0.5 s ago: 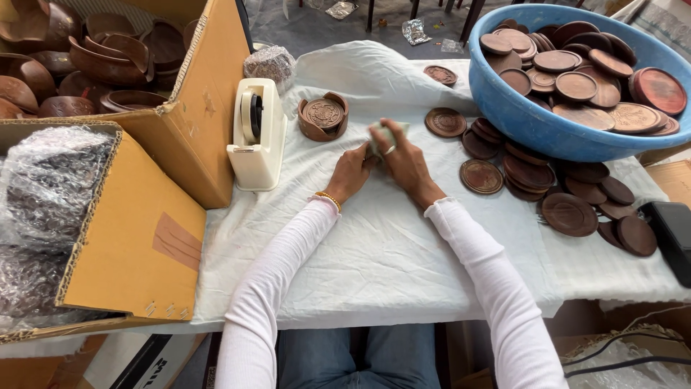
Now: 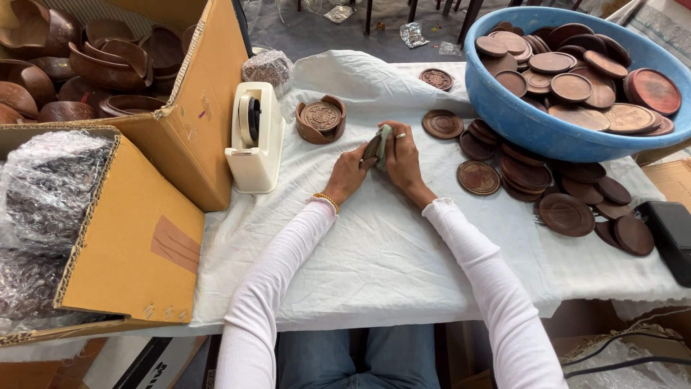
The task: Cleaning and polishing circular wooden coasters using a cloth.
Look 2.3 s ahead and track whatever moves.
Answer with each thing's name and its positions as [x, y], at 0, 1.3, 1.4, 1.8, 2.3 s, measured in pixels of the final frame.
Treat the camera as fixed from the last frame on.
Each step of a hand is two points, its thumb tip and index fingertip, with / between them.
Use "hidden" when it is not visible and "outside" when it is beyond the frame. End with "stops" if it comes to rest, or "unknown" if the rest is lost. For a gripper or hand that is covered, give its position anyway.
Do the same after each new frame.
right hand: [387, 134]/[382, 124] [374, 145]/[368, 132] [377, 141]/[372, 130] [385, 145]/[379, 128] [389, 134]/[387, 123]

